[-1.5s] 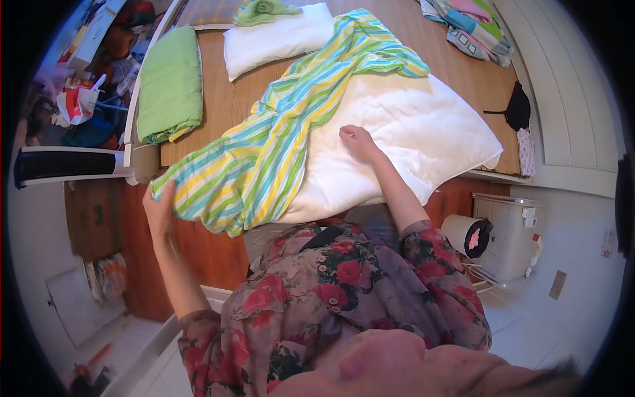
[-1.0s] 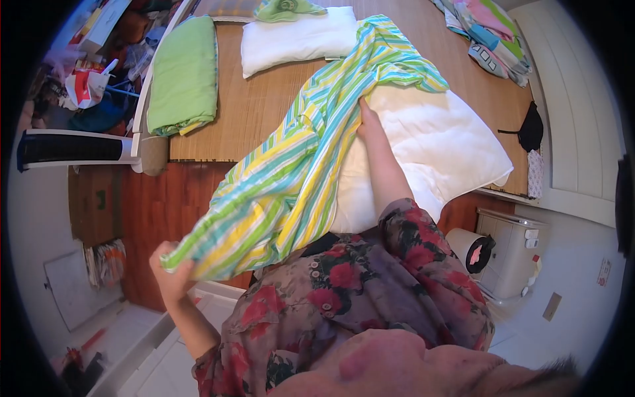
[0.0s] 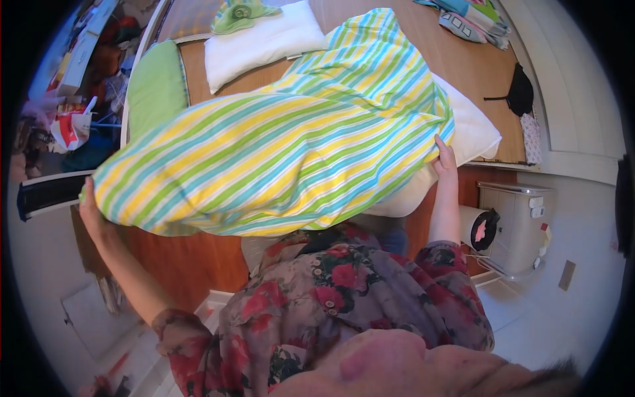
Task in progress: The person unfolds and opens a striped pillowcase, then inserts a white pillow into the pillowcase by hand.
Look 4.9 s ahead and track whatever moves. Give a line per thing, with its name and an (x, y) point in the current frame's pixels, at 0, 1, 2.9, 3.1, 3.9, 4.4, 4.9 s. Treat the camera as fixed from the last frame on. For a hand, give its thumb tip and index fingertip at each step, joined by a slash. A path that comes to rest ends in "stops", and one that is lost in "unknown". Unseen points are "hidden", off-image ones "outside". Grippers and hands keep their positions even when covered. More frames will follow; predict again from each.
green, yellow and blue striped pillowcase: (303, 149) (318, 125) (342, 139) (330, 139) (283, 143) (287, 138) (270, 147)
white quilted pillow insert: (422, 164) (428, 154) (391, 208) (381, 197) (368, 202) (361, 196) (358, 203)
left hand: (89, 180)/(97, 174) (177, 147)/(161, 135) (372, 190)/(377, 174) (296, 111)/(303, 107) (325, 179)/(326, 151) (296, 89)/(311, 94) (297, 171)/(286, 145)
right hand: (436, 136)/(432, 131) (455, 153)/(464, 163) (417, 158)/(431, 147) (403, 188)/(417, 164) (376, 148)/(388, 149) (391, 170)/(404, 154) (362, 176)/(366, 157)

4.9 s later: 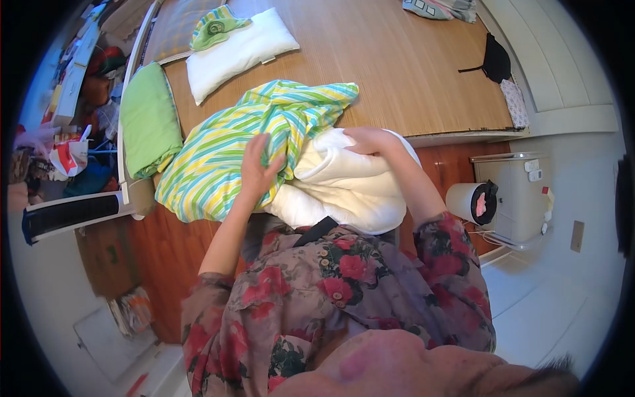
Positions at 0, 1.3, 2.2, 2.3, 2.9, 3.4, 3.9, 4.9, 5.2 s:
green, yellow and blue striped pillowcase: (250, 137) (245, 139) (258, 141) (260, 140) (272, 148) (257, 150) (258, 163) (249, 158) (269, 158)
white quilted pillow insert: (342, 181) (338, 171) (344, 181) (345, 181) (350, 208) (343, 189) (341, 190) (338, 192) (351, 209)
left hand: (278, 156)/(264, 133) (302, 88)/(294, 82) (339, 137)/(343, 126) (332, 128)/(341, 109) (387, 178)/(391, 156) (325, 146)/(328, 130) (332, 191)/(343, 160) (316, 149)/(323, 136) (360, 187)/(367, 177)
right hand: (341, 152)/(344, 136) (351, 122)/(359, 113) (340, 105)/(343, 90) (339, 111)/(345, 94) (347, 142)/(348, 126) (337, 121)/(346, 105) unknown

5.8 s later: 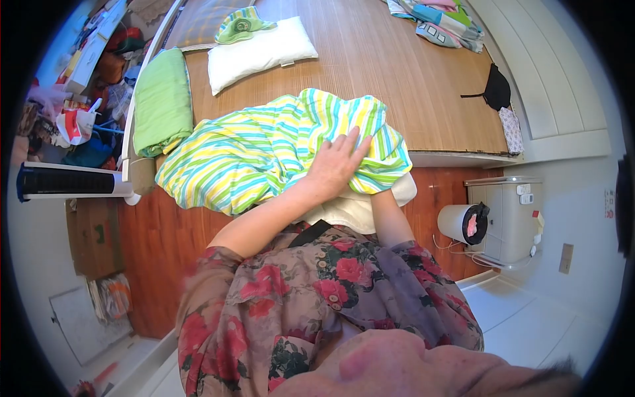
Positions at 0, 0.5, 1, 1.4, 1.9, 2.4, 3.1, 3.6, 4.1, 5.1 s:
green, yellow and blue striped pillowcase: (281, 147) (273, 145) (271, 147) (264, 147) (285, 154) (277, 151) (284, 162) (291, 161) (285, 154) (280, 158)
white quilted pillow insert: (352, 206) (348, 200) (347, 201) (347, 194) hidden hidden hidden hidden hidden hidden
left hand: (347, 167)/(361, 138) (344, 166)/(344, 134) (342, 165)/(340, 135) (328, 139)/(328, 132) (375, 180)/(377, 155) (334, 173)/(336, 161) (324, 123)/(322, 110) (337, 126)/(333, 131) (344, 133)/(338, 138) (320, 131)/(320, 135)
right hand: (348, 159)/(357, 141) (341, 143)/(351, 127) (341, 141)/(352, 126) (331, 141)/(337, 125) unknown

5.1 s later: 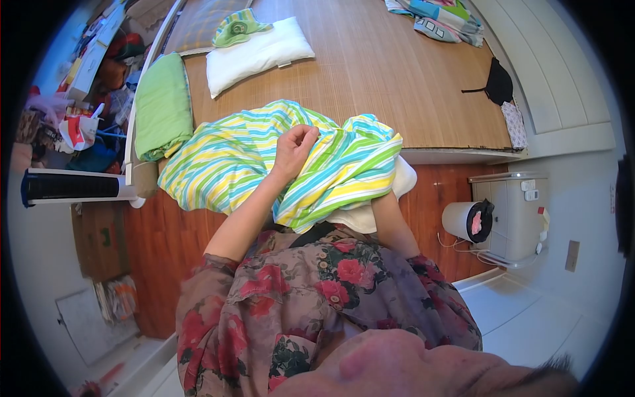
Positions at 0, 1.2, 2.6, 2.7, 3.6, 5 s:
green, yellow and blue striped pillowcase: (276, 159) (286, 168) (276, 174) (272, 162) (280, 185) (268, 143)
white quilted pillow insert: hidden (366, 212) (370, 210) (367, 209) hidden (391, 193)
left hand: (315, 131)/(315, 134) (325, 147)/(320, 145) (183, 267)/(170, 212) (147, 242)/(146, 196) (186, 255)/(185, 245) (248, 48)/(258, 47)

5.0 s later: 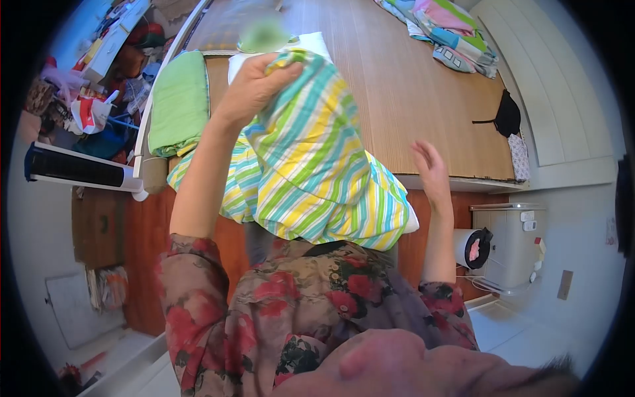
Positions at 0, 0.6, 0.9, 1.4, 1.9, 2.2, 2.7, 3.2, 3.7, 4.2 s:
green, yellow and blue striped pillowcase: (308, 164) (338, 158) (331, 166) (337, 158) (347, 146) (359, 131) (321, 137) (297, 155) (271, 165) (275, 170)
white quilted pillow insert: (409, 220) (354, 224) (344, 229) (336, 216) (213, 228) (302, 176) (333, 179) (326, 174) (315, 162) (329, 198)
left hand: (300, 68)/(308, 67) (250, 127)/(247, 119) (265, 197)/(251, 171) (247, 186)/(247, 166) (92, 160)/(85, 144) (183, 120)/(182, 106) (218, 223)/(198, 216) (196, 208)/(206, 205) (183, 201)/(182, 200) (198, 237)/(204, 241)
right hand: (413, 154)/(418, 141) (486, 140)/(489, 143) (466, 169)/(465, 175) (482, 160)/(481, 164) (549, 158)/(549, 159) (495, 138)/(506, 143) (417, 205)/(425, 195) (326, 209)/(324, 190) (347, 183)/(339, 181) (363, 215)/(363, 215)

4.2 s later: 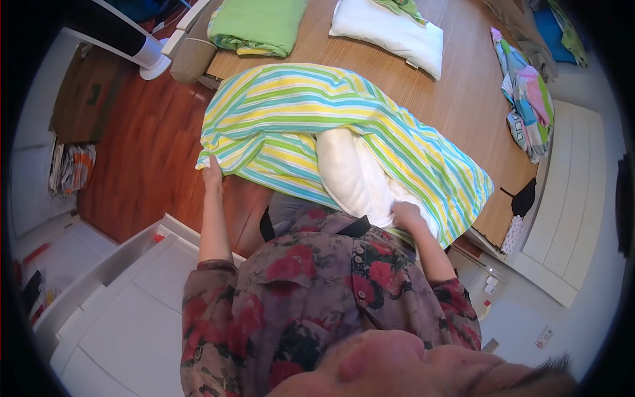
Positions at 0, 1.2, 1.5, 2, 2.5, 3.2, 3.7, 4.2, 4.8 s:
green, yellow and blue striped pillowcase: (332, 124) (333, 128) (320, 119) (295, 128) (293, 144) (350, 163) (375, 174) (387, 176) (382, 176)
white quilted pillow insert: (365, 179) (378, 158) (358, 144) (376, 150) (398, 167) (406, 171) (412, 173) (413, 175) (411, 179)
left hand: (212, 153)/(214, 158) (282, 148)/(276, 151) (277, 154)/(271, 139) (294, 156)/(291, 140) (353, 177)/(354, 162) (303, 196)/(292, 195) (345, 231)/(332, 242) (330, 194)/(323, 181) (375, 217)/(378, 216)
right hand: (397, 217)/(395, 215) (378, 127)/(373, 115) (302, 156)/(297, 151) (263, 148)/(254, 142) (295, 185)/(283, 174) (301, 177)/(289, 160) (324, 180)/(318, 144) (323, 198)/(314, 159) (320, 224)/(304, 204)

